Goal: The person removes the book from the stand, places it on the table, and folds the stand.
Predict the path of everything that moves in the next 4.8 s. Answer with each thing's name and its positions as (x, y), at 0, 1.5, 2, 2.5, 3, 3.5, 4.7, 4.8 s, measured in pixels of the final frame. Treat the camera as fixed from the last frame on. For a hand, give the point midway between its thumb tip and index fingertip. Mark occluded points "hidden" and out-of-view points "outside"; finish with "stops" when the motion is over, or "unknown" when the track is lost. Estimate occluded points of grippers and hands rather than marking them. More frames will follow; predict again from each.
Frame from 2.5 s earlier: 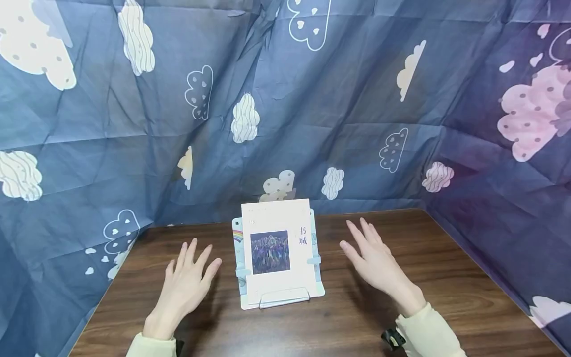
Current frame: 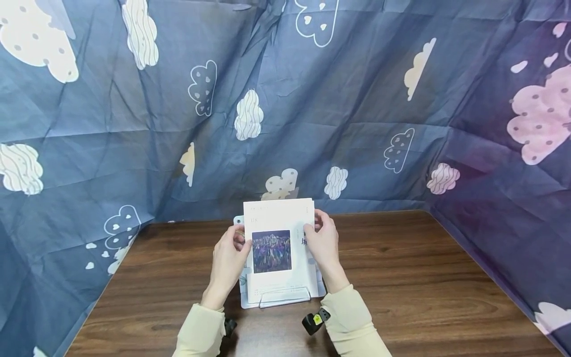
white book with dark cover picture: (280, 249) (287, 221) (307, 202) (341, 200) (361, 202) (380, 217) (395, 262) (397, 266)
left hand: (256, 234) (262, 207) (280, 189) (314, 186) (335, 189) (352, 200) (364, 241) (366, 244)
right hand: (320, 218) (328, 191) (349, 169) (382, 166) (401, 167) (413, 176) (412, 222) (413, 227)

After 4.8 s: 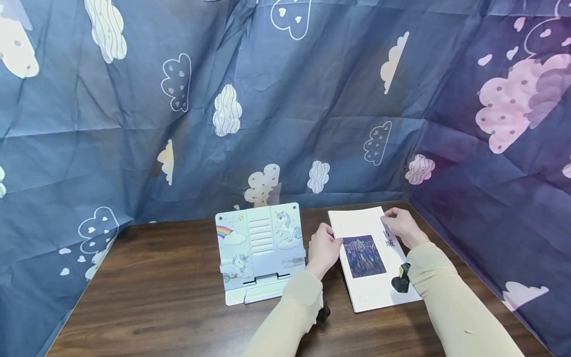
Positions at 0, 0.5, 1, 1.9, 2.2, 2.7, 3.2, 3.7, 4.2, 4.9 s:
white book with dark cover picture: (374, 255) (378, 265) (378, 271) stops
left hand: (347, 236) (351, 245) (350, 252) (346, 258) (347, 247) (357, 241) (345, 228) (301, 215) (267, 216) (229, 218)
right hand: (392, 217) (398, 234) (401, 240) (399, 242) (395, 238) (379, 215) (361, 201) (330, 198) (310, 202) (302, 204)

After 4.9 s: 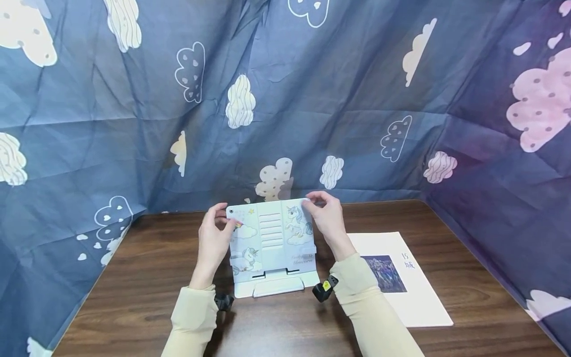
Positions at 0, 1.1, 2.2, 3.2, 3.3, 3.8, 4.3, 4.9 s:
light blue unicorn book stand: (272, 247) (270, 248) (264, 246) (281, 247) (281, 247) (278, 251) (275, 259) (273, 243)
left hand: (240, 212) (235, 228) (245, 258) (274, 262) (274, 262) (272, 261) (271, 258) (269, 255)
right hand: (314, 200) (296, 193) (267, 191) (263, 194) (264, 195) (265, 210) (267, 222) (268, 235)

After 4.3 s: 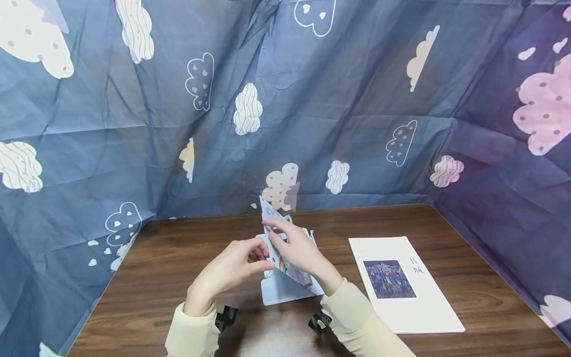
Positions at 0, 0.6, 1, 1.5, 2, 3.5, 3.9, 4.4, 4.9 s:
light blue unicorn book stand: (285, 264) (282, 248) (280, 249) (279, 246) (280, 245) (296, 260) (301, 258) stops
right hand: (275, 227) (277, 240) (273, 247) (274, 248) (274, 248) (310, 238) (319, 235) (325, 234) (327, 234)

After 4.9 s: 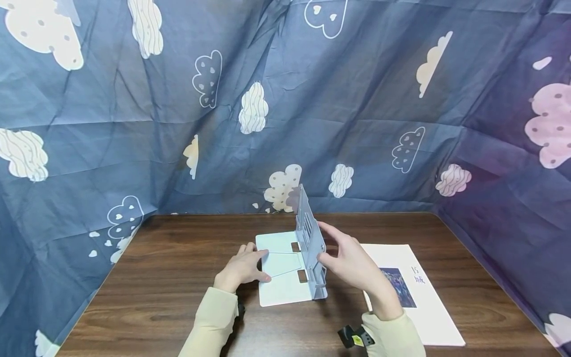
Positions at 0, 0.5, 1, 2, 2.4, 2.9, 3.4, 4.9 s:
light blue unicorn book stand: (303, 260) (303, 260) (302, 260) (298, 260) (295, 260) (290, 259) (288, 255) (280, 246)
left hand: (278, 265) (278, 265) (276, 263) (272, 257) (268, 254) (263, 250) (255, 240) (263, 234)
right hand: (327, 238) (327, 238) (322, 238) (312, 240) (309, 240) (303, 243) (295, 246) (274, 267)

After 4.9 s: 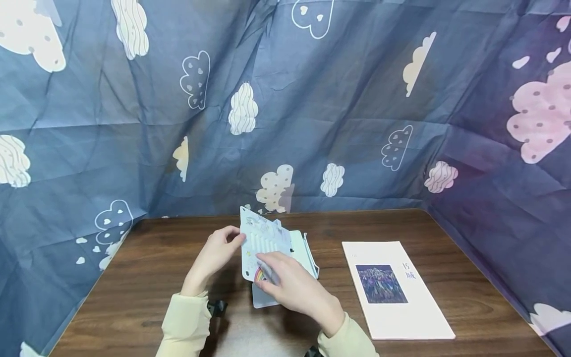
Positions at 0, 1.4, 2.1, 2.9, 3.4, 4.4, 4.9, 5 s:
light blue unicorn book stand: (272, 246) (270, 263) stops
left hand: (255, 235) (237, 264) (236, 270) (236, 273) (241, 262) stops
right hand: (266, 268) (312, 247) (316, 249) (316, 251) (318, 250) (311, 253) (304, 259) (304, 260)

